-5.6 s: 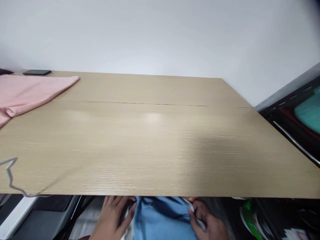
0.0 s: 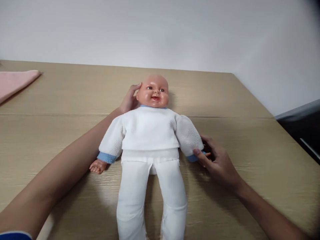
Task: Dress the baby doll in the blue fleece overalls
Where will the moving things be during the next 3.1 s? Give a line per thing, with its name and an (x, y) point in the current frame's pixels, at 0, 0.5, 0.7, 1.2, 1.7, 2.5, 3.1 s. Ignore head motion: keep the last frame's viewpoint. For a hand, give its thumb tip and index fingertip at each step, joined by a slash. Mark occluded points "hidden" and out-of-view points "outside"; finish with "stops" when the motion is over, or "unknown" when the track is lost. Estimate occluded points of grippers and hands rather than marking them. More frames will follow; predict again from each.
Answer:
left hand: (141, 82)/(156, 91) (147, 85)/(161, 94) (148, 87)/(160, 95) (148, 87)/(162, 97) (149, 87)/(161, 95) (149, 87)/(159, 94) (150, 87)/(155, 99)

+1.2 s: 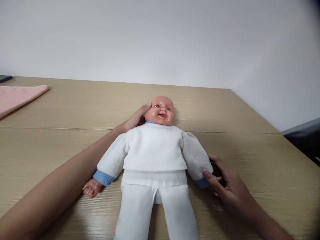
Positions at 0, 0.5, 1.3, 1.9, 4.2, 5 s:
left hand: (152, 102)/(164, 111) (152, 102)/(164, 109) (152, 102)/(162, 108) (153, 103)/(157, 114) unknown

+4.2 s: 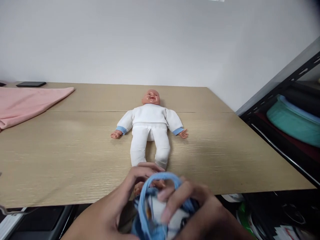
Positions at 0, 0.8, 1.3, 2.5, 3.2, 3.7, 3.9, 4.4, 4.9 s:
blue fleece overalls: (158, 212) (145, 176) (150, 166) (150, 165) (150, 163) (148, 169) (146, 171) (145, 181) (145, 186)
left hand: outside/(157, 177) (134, 141)/(135, 147) (154, 149)/(150, 139) (148, 157)/(147, 152) (136, 171)/(153, 161) (134, 209)/(145, 178) (143, 169)/(144, 168) (133, 186)/(134, 171) (132, 187)/(134, 176)
right hand: outside (160, 222)/(150, 169) (161, 144)/(162, 148) (158, 160)/(150, 158) (147, 154)/(139, 144) (150, 159)/(141, 161) (145, 199)/(131, 168) (154, 181)/(151, 179) (151, 181)/(146, 168)

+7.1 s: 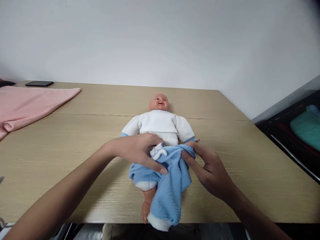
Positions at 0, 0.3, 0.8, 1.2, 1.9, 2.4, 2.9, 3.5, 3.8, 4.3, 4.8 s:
blue fleece overalls: (166, 177) (170, 180) (171, 178) (168, 166) (177, 181) (181, 190) (182, 185) (173, 174) (171, 173) (164, 169) (164, 164)
left hand: (168, 172)/(164, 157) (176, 163)/(171, 158) (168, 174)/(171, 172) (171, 166)/(176, 167) (170, 179)/(174, 171) (171, 191)/(178, 172) (171, 189)/(183, 173) (182, 187)/(174, 174) (166, 173)/(164, 159) (143, 163)/(141, 156) (142, 155)/(142, 154)
right hand: (181, 152)/(181, 159) (181, 184)/(178, 177) (193, 202)/(176, 191) (183, 167)/(174, 165) (187, 182)/(182, 176) (193, 196)/(186, 184) (188, 197)/(192, 187) (191, 190)/(183, 169) (189, 169)/(187, 167) (178, 147)/(178, 150) (178, 141)/(179, 146)

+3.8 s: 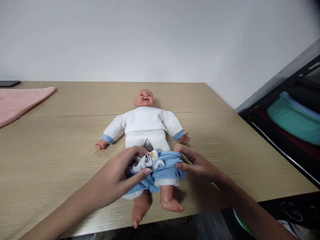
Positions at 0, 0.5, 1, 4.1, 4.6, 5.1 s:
baby doll in white clothes: (146, 135) (146, 135) (146, 135) (153, 130) (152, 130) (149, 131)
blue fleece overalls: (157, 170) (149, 167) (150, 162) (153, 146) stops
left hand: (150, 171)/(150, 157) (126, 163)/(125, 156) (126, 155)/(126, 154) (135, 135)/(135, 130) (135, 130)/(136, 131) (123, 127)/(128, 131)
right hand: (175, 164)/(174, 161) (163, 142)/(165, 145) (163, 136)/(166, 141) unknown

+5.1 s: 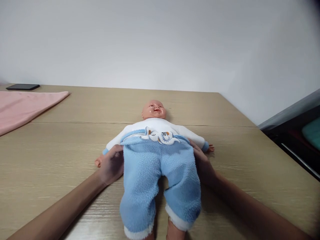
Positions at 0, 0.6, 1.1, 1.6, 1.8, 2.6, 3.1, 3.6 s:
baby doll in white clothes: (158, 147) (155, 147) (155, 147) (155, 147) (155, 147) (156, 147) (157, 148) (155, 153)
blue fleece overalls: (160, 168) (154, 168) (155, 170) (154, 169) (155, 169) (150, 170) (150, 171) (152, 176)
left hand: (130, 143)/(134, 147) (132, 140)/(132, 142) (132, 137)/(130, 144) (122, 132)/(123, 139) (123, 132)/(124, 140) (121, 143)/(123, 145) (123, 149)/(124, 146) (115, 152)/(114, 150)
right hand: (184, 147)/(177, 144) (180, 142)/(178, 140) (178, 144)/(177, 145) (185, 142)/(186, 140) (183, 142)/(184, 141) (124, 135)/(116, 136) (124, 128)/(109, 128) (142, 132)/(125, 132)

